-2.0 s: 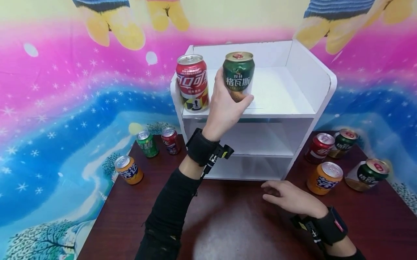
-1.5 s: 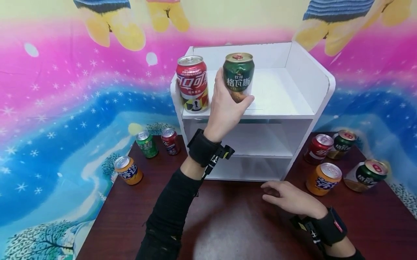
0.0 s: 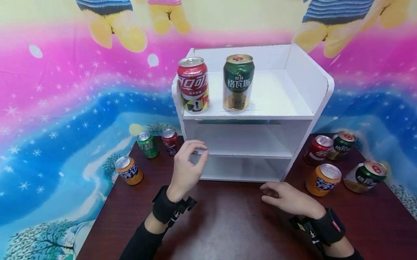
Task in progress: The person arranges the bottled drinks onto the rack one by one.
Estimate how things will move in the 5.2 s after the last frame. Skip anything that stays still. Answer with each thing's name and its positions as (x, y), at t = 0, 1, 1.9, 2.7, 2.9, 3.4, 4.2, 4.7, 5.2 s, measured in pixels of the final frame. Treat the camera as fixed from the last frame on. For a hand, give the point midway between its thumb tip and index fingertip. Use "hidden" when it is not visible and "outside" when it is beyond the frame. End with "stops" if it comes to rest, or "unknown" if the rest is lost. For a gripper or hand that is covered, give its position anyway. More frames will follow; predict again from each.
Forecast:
red Coca-Cola can: (171, 142) (171, 142) (172, 139) (172, 139) (172, 140) (171, 148) (169, 155) (170, 157) (183, 164)
left hand: (209, 151) (173, 144) (173, 134) (172, 134) (173, 135) (172, 142) (171, 149) (174, 153) (189, 159)

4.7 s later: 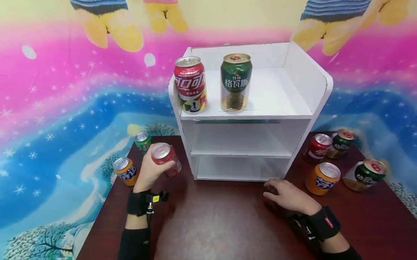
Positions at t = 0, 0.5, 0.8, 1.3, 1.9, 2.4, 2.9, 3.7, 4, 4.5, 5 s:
red Coca-Cola can: (167, 160) (180, 166) (202, 160) (254, 133) (289, 104) (294, 91) (292, 87) (293, 80) stops
left hand: (172, 153) (187, 160) (212, 153) (265, 123) (303, 91) (309, 77) (306, 70) (300, 71) (298, 77) (293, 81) (293, 83)

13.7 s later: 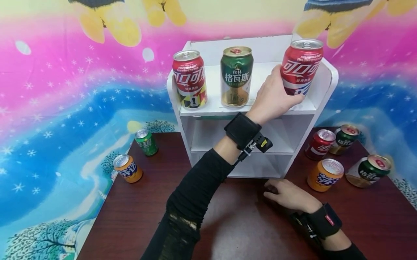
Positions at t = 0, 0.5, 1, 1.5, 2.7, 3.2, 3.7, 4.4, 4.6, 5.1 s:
orange Fanta can: (325, 175) (325, 175) (325, 175) (325, 175) (325, 175) (325, 175) (325, 177) (321, 177) (318, 174) (306, 172)
left hand: (298, 80) (299, 80) (296, 82) (280, 115) (192, 183) (181, 172) (178, 160) (181, 166) stops
right hand: (266, 192) (266, 193) (269, 193) (280, 195) (333, 203) (341, 176) (324, 170) (323, 172) (318, 169) (305, 167)

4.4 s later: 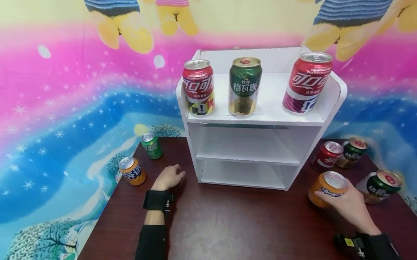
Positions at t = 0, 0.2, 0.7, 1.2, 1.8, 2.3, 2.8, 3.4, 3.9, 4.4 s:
orange Fanta can: (328, 189) (324, 186) (312, 183) (288, 173) (273, 154) (267, 148) (265, 146) (264, 144) stops
right hand: (330, 184) (325, 180) (311, 178) (286, 170) (273, 150) (266, 146) (264, 143) (261, 145) stops

